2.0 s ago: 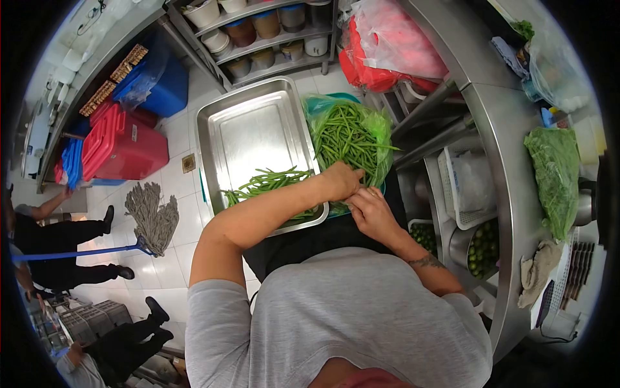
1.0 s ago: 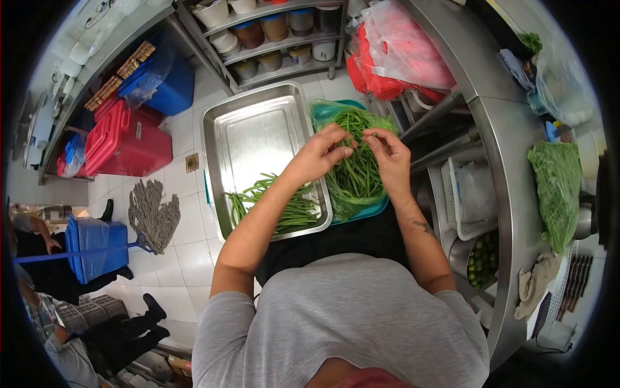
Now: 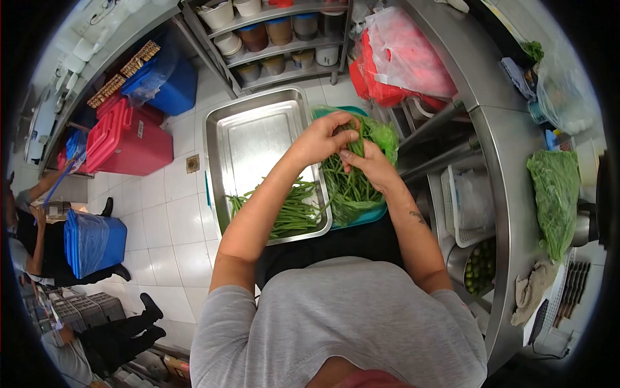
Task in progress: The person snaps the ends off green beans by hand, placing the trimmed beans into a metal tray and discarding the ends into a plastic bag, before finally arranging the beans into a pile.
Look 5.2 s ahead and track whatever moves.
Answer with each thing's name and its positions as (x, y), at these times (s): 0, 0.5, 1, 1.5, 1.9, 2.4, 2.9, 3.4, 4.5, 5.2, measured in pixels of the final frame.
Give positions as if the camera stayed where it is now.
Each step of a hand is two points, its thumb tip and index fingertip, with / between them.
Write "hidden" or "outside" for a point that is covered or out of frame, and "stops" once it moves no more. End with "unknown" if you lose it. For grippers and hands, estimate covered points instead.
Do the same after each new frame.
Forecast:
bunch of green beans: (356, 145) (375, 142) (366, 144) (362, 145) (363, 144) (371, 152) (369, 158) stops
left hand: (356, 133)/(359, 128) (341, 206)/(331, 192) (354, 155)/(351, 157) (344, 138)/(332, 137) (346, 137)/(343, 135) (352, 150)/(350, 148) (342, 159)/(339, 157) (356, 163)/(357, 156) (346, 149)/(343, 150) (360, 159)/(358, 149)
right hand: (341, 152)/(340, 151) (366, 138)/(357, 133) (355, 141)/(347, 139) (352, 151)/(349, 152) (355, 152)/(354, 158) (370, 160)/(363, 164) (361, 170)/(355, 176) (365, 171)/(369, 159) (353, 176)/(353, 167) (360, 171)/(362, 159)

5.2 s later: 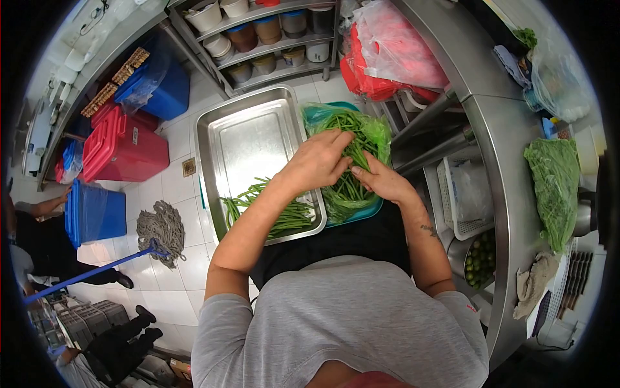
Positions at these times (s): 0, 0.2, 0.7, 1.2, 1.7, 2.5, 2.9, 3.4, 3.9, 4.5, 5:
bunch of green beans: (356, 155) (355, 157) (354, 154) (356, 160) (360, 157) (355, 152) (356, 158) (343, 153) (356, 153) (358, 148) (360, 150)
left hand: (350, 156)/(347, 145) (350, 157)/(344, 148) (345, 145)/(344, 148) (348, 160)/(347, 156) (346, 155)/(346, 164) (341, 139)/(340, 132) (344, 151)/(351, 142) (331, 131)/(331, 137) (339, 132)/(334, 131) (336, 149)/(341, 144) (345, 152)/(349, 147)
right hand: (351, 167)/(354, 155) (352, 170)/(360, 147) (347, 169)/(353, 153) (347, 169)/(348, 156) (354, 167)/(349, 167) (349, 168)/(347, 168) (349, 169)/(348, 157) (338, 169)/(345, 160) (361, 168)/(363, 152) (371, 159)/(365, 141) (368, 164)/(362, 144)

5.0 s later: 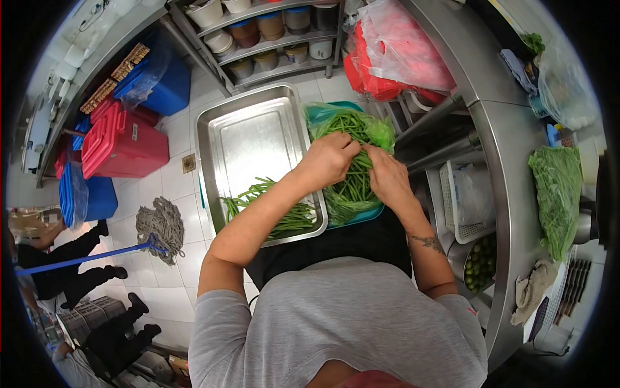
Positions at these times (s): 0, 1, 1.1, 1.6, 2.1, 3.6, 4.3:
bunch of green beans: (364, 153) (373, 156) (372, 156) (375, 157) (375, 153) (378, 147) (377, 139)
left hand: (349, 155)/(353, 151) (355, 174)/(346, 171) (355, 171)/(348, 166) (338, 150)/(330, 154) (358, 166)/(362, 158) (347, 154)/(350, 162) (353, 164)/(347, 167)
right hand: (371, 167)/(367, 147) (371, 145)/(368, 139) (369, 144)/(367, 138) (373, 145)/(373, 140) (367, 147)/(363, 143) (379, 136)/(372, 133) (377, 124)/(370, 121)

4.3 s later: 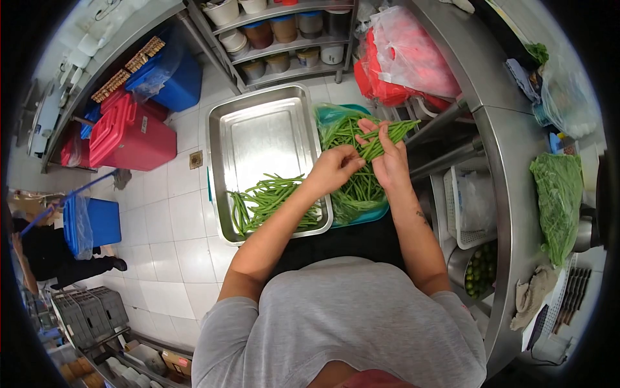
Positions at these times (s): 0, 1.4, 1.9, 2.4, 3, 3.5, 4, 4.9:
bunch of green beans: (384, 140) (388, 142) (386, 146) (386, 143) (380, 147) (378, 147) (358, 132) (291, 188)
left hand: (360, 163)/(354, 165) (358, 166)/(356, 170) (355, 158)/(351, 153) (359, 156)/(357, 157) (344, 146)/(344, 140) (349, 145)/(343, 144) (346, 151)/(346, 113) (288, 209)/(292, 174)
right hand: (384, 125)/(378, 123) (391, 127)/(385, 123) (392, 129)/(385, 127) (378, 132)/(373, 130) (386, 131)/(377, 130) (372, 138)/(361, 135) (351, 121)/(337, 114) (378, 172)/(364, 163)

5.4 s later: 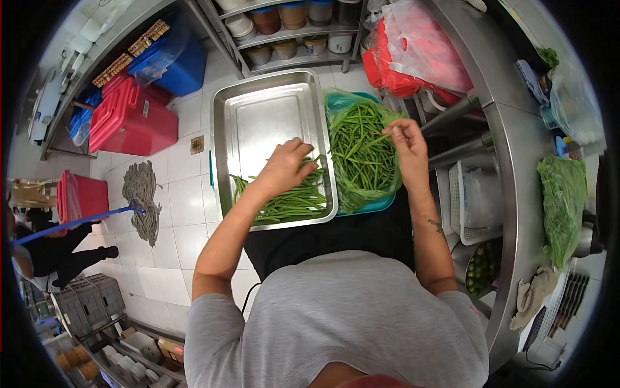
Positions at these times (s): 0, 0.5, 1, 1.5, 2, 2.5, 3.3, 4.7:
bunch of green beans: (302, 179) (293, 165) stops
bunch of green beans: (380, 134) (403, 156) (382, 146) (376, 146) (374, 139) (368, 139) (375, 137) (389, 131)
left hand: (314, 169)/(311, 153) (374, 165)/(376, 160) (385, 144)/(381, 139) (379, 138)/(378, 136) (370, 131)/(373, 127) (365, 133)/(365, 124) (364, 136)/(369, 130) (364, 140)/(364, 150)
right hand: (394, 128)/(390, 124) (415, 135)/(405, 135) (388, 143)/(378, 142) (378, 142)/(370, 142) (375, 141)/(375, 139) (371, 138)/(372, 143) (376, 141)/(381, 143) (399, 118)/(392, 115)

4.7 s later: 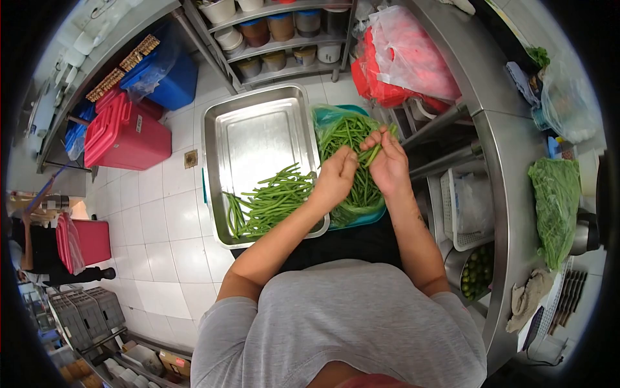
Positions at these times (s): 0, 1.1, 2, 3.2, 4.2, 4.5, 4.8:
bunch of green beans: (377, 146) (377, 147) (378, 147) (286, 188) hidden hidden hidden
green plastic bag of beans: (356, 161) (356, 161) (356, 161) (358, 165) (357, 163) (360, 168) (359, 176)
left hand: (352, 156)/(352, 166) (345, 155)/(338, 160) (362, 160)/(355, 166) (276, 207)/(274, 195) (354, 207)/(360, 202) (356, 178)/(361, 168) (356, 164)/(361, 158)
right hand: (386, 132)/(379, 130) (387, 132)/(380, 131) (391, 133)/(382, 131) (364, 195)/(359, 193) (357, 230)/(350, 217) (355, 230)/(352, 215) (362, 171)/(371, 150)

